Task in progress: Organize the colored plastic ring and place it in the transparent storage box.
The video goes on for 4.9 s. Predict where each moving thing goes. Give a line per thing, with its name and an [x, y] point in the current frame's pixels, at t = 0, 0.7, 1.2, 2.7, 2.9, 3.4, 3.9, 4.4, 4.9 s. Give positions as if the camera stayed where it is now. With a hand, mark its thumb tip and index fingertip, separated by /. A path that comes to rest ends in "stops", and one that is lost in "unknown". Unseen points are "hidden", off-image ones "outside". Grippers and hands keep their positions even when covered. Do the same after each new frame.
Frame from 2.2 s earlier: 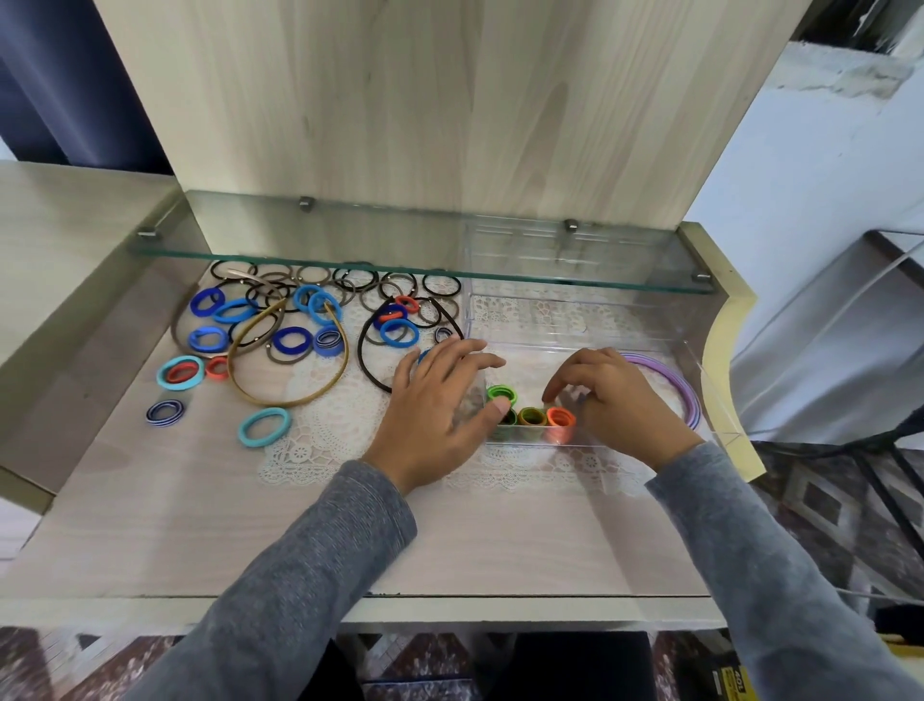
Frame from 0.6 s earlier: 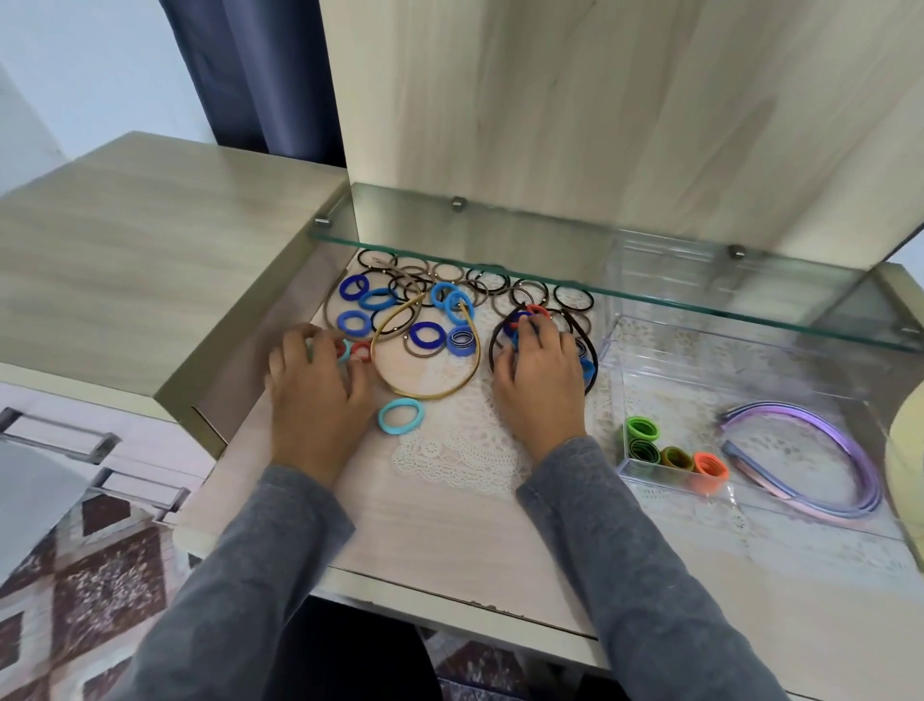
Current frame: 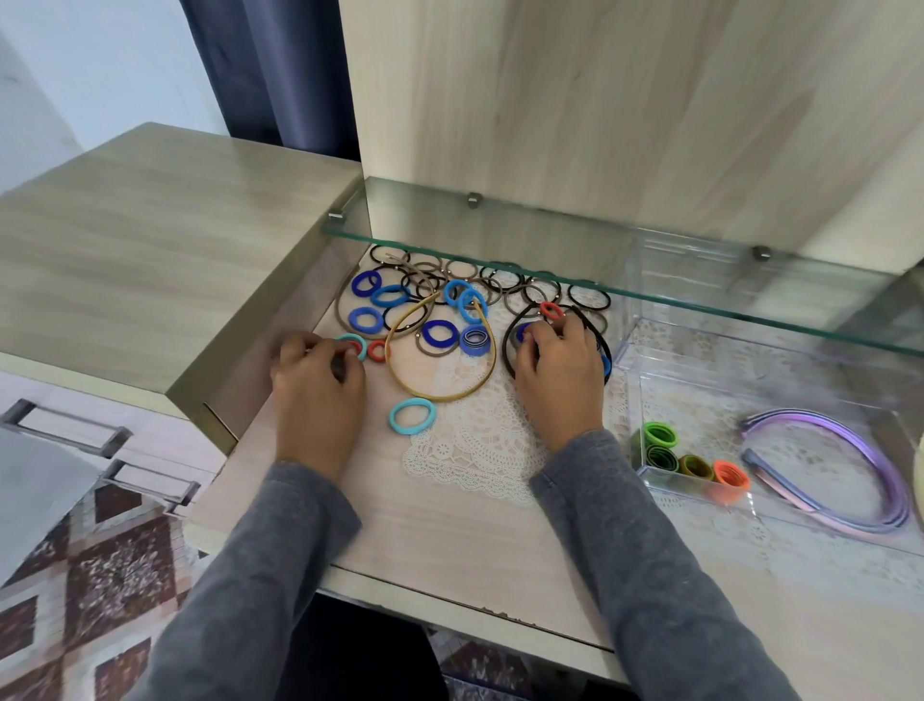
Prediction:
small red ring: hidden [352, 346] [409, 353] [470, 434] stops
small red ring: [541, 321] [539, 324] [522, 354] [477, 419] [475, 425] stops
small red ring: [378, 351] [378, 351] [378, 351] [378, 351] [378, 351] [378, 351] [377, 362] [401, 345] [477, 421]
left hand: [345, 350]/[342, 352] [346, 348]/[345, 347] [398, 361]/[402, 356] [376, 358]/[374, 350] [365, 364]/[364, 354] [369, 365]/[377, 360] [378, 373]/[376, 367] [395, 358]/[400, 349] [465, 430]/[464, 423]
right hand: [534, 337]/[536, 339] [543, 335]/[545, 322] [520, 365]/[519, 354] [478, 431]/[477, 398] [474, 438]/[474, 397] [471, 441]/[472, 400] [530, 352]/[545, 324] [540, 315]/[550, 314] [537, 319]/[550, 320]

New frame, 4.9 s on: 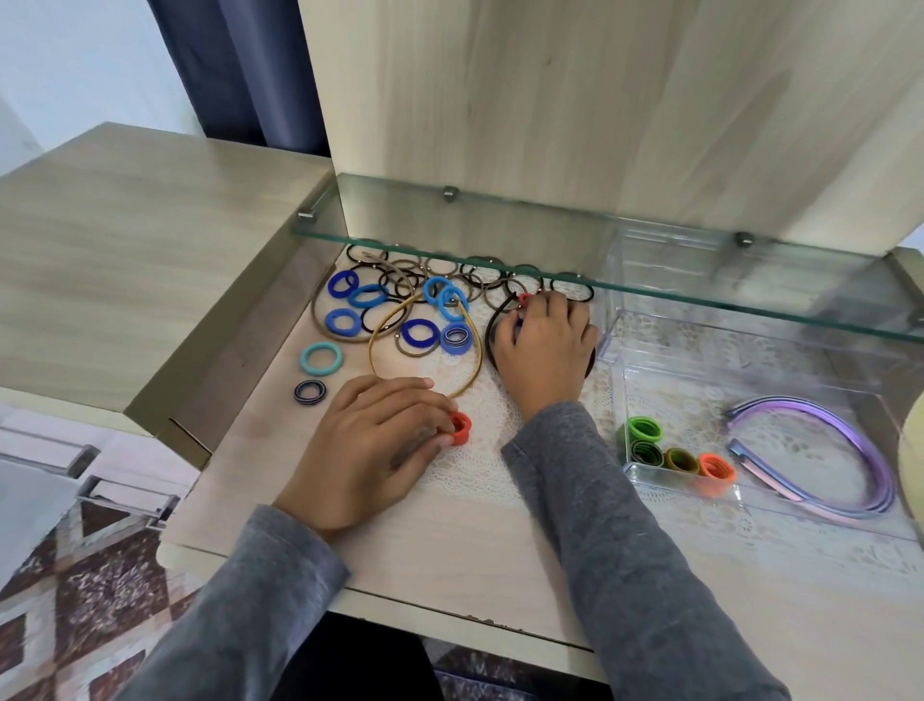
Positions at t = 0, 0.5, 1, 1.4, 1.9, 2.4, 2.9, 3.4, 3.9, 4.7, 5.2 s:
small red ring: [524, 301] [527, 300] [509, 290] [482, 358] [460, 418] [453, 429] [452, 429] [454, 430] [467, 435] [595, 399] [694, 409]
left hand: [447, 433]/[445, 425] [443, 436]/[447, 424] [422, 409]/[432, 372] [401, 394]/[412, 366] [403, 396]/[411, 370] [405, 397]/[411, 372] [401, 398]/[413, 370] [401, 412]/[419, 359] [426, 438]/[444, 395] [548, 402]/[584, 359] [655, 423]/[673, 374]
right hand: [519, 314]/[533, 315] [517, 316]/[538, 312] [515, 304]/[516, 296] [487, 372]/[481, 358] [469, 427]/[463, 412] [468, 438]/[456, 426] [460, 449]/[455, 428] [457, 444]/[451, 420] [453, 438]/[461, 426] [584, 403]/[581, 383] [677, 415]/[670, 394]

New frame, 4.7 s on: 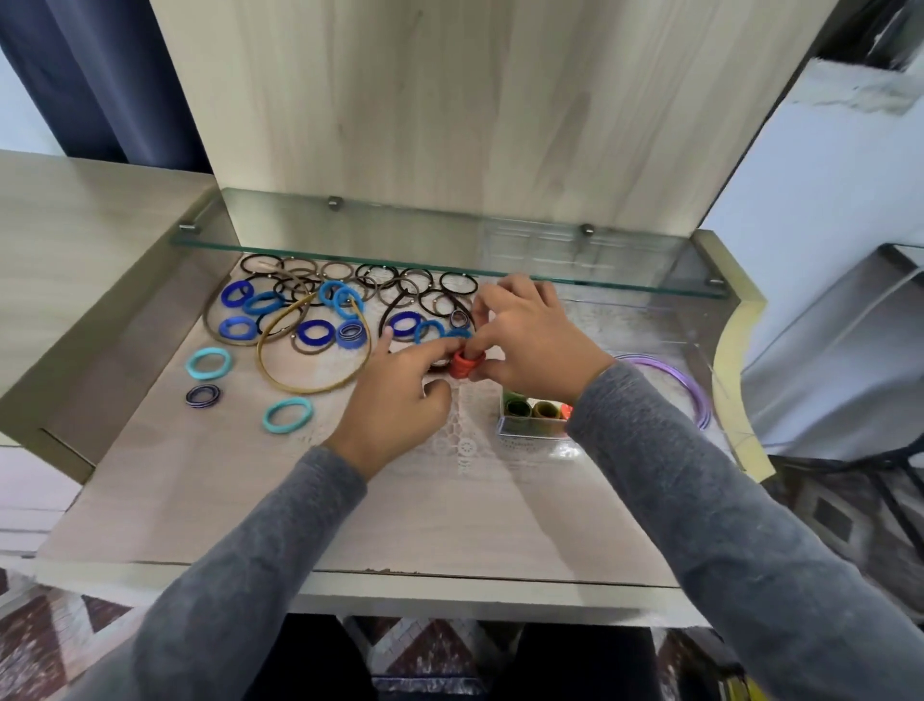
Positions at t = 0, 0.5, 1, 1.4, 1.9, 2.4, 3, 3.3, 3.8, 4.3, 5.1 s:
small red ring: [465, 363] [547, 364] [544, 384] [547, 387] stops
left hand: [433, 375]/[461, 335] [518, 379]/[534, 340] [526, 397]/[529, 350] [536, 426]/[536, 354] [535, 425]/[532, 384] [532, 422]/[539, 393] [536, 423]/[541, 373] [550, 420]/[532, 362] [556, 428]/[524, 384] stops
right hand: [461, 370]/[459, 355] [540, 373]/[536, 357] [543, 390]/[532, 378] [572, 385]/[539, 384] [568, 395]/[531, 394] [568, 388]/[538, 401] [599, 380]/[564, 395] [594, 376]/[558, 393] [575, 388]/[543, 385] stops

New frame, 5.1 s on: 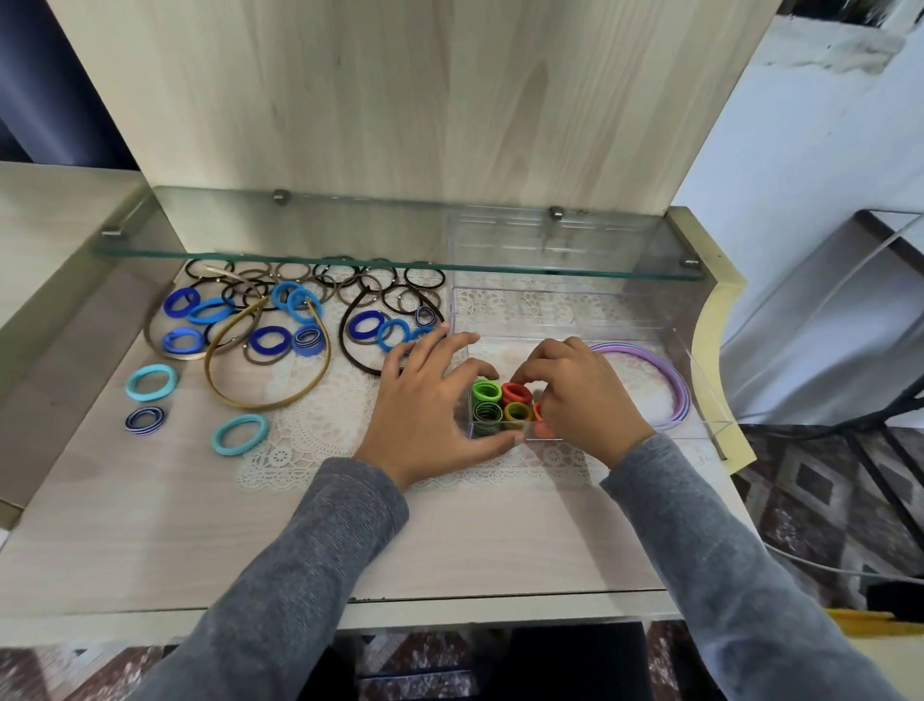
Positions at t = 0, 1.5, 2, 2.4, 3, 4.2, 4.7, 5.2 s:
navy striped ring: [309, 335] [309, 335] [309, 335] [302, 353] [301, 344] [315, 418] stops
navy striped ring: [426, 315] hidden hidden hidden hidden [330, 393] [328, 391] [305, 419]
medium blue ring: [309, 341] [309, 341] [309, 341] [304, 359] [292, 364] stops
left hand: [523, 430]/[493, 378] [296, 361]/[286, 341] [305, 365]/[300, 350] [294, 373]/[288, 362] [296, 363]/[292, 354] [299, 437]/[305, 426] [276, 426]/[287, 409] [243, 419]/[248, 399]
right hand: [547, 385]/[512, 379] [374, 351]/[395, 321] [380, 339]/[406, 316] [382, 333]/[398, 312] [379, 346]/[371, 335] [334, 406]/[338, 393] [340, 399]/[339, 395] [320, 423]/[319, 418]

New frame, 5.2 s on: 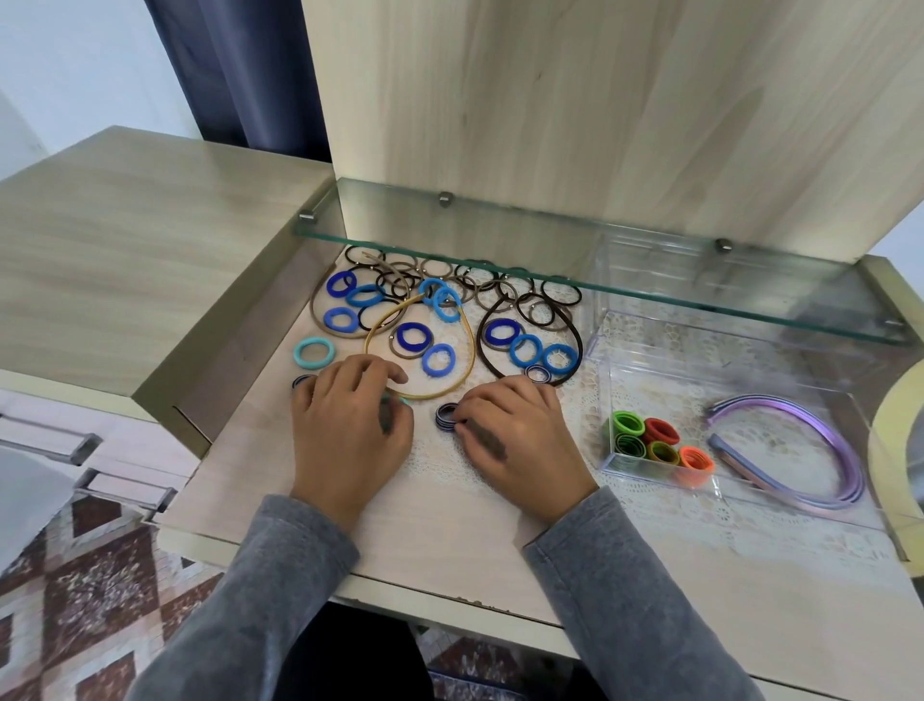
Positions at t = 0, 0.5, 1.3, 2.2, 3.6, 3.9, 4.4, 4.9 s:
navy striped ring: [302, 382] [304, 384] [307, 388] [444, 399] [453, 412] [453, 412] hidden hidden
navy striped ring: [537, 374] [537, 374] [533, 377] [534, 378] [504, 372] [464, 396] [452, 409] [452, 411]
left hand: [391, 403]/[397, 385] [380, 392]/[379, 374] [320, 396]/[307, 386] [442, 410]/[437, 402] [452, 424]/[445, 394] [403, 401]/[403, 357] [406, 393]/[406, 352] [402, 396]/[410, 350]
right hand: [460, 422]/[457, 416] [462, 418]/[457, 407] [522, 386]/[536, 382] [522, 386]/[534, 378] [506, 384]/[509, 372] [471, 406]/[473, 399] [453, 424]/[459, 403] [445, 435]/[458, 418]

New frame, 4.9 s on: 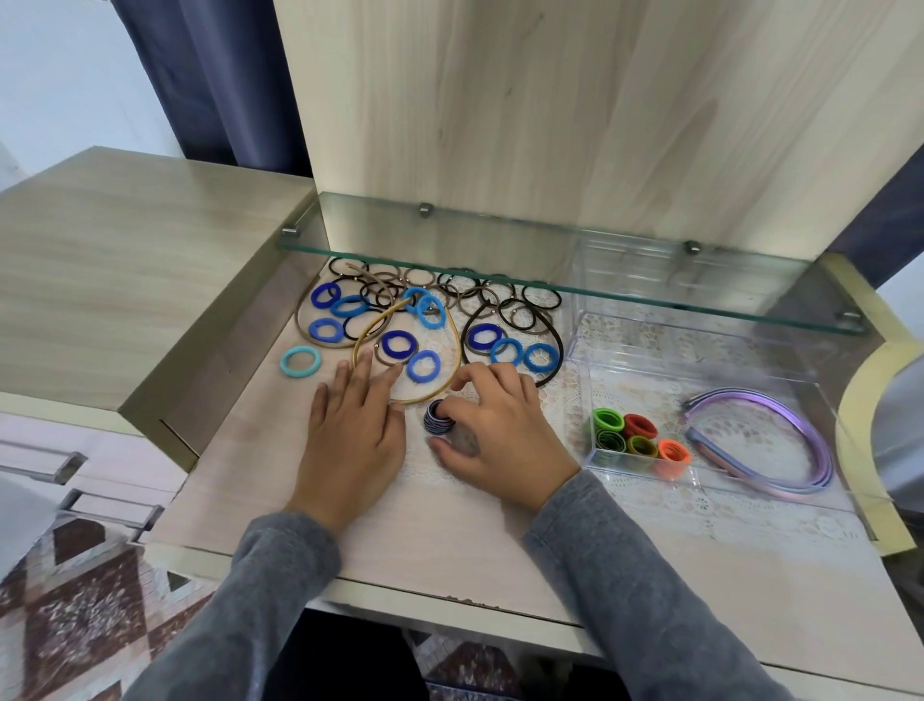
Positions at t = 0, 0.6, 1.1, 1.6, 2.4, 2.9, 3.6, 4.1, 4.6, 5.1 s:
navy striped ring: [437, 415] [444, 422] [452, 414] [561, 387] [684, 417] [676, 427] stops
left hand: [389, 403]/[396, 358] [405, 432]/[406, 358] [415, 446]/[452, 367] [532, 411]/[569, 354] [691, 450]/[681, 386] [669, 479]/[676, 389] [660, 477]/[662, 430] [662, 478]/[674, 423] [669, 481]/[653, 414] [662, 480]/[641, 419]
right hand: [432, 438]/[444, 422] [443, 426]/[442, 412] [451, 422]/[448, 407] [553, 397]/[544, 377] [670, 422]/[661, 408] [692, 430]/[651, 417] [694, 433]/[652, 423] [730, 408]/[678, 403] [710, 432]/[685, 434] [691, 415]/[649, 410]

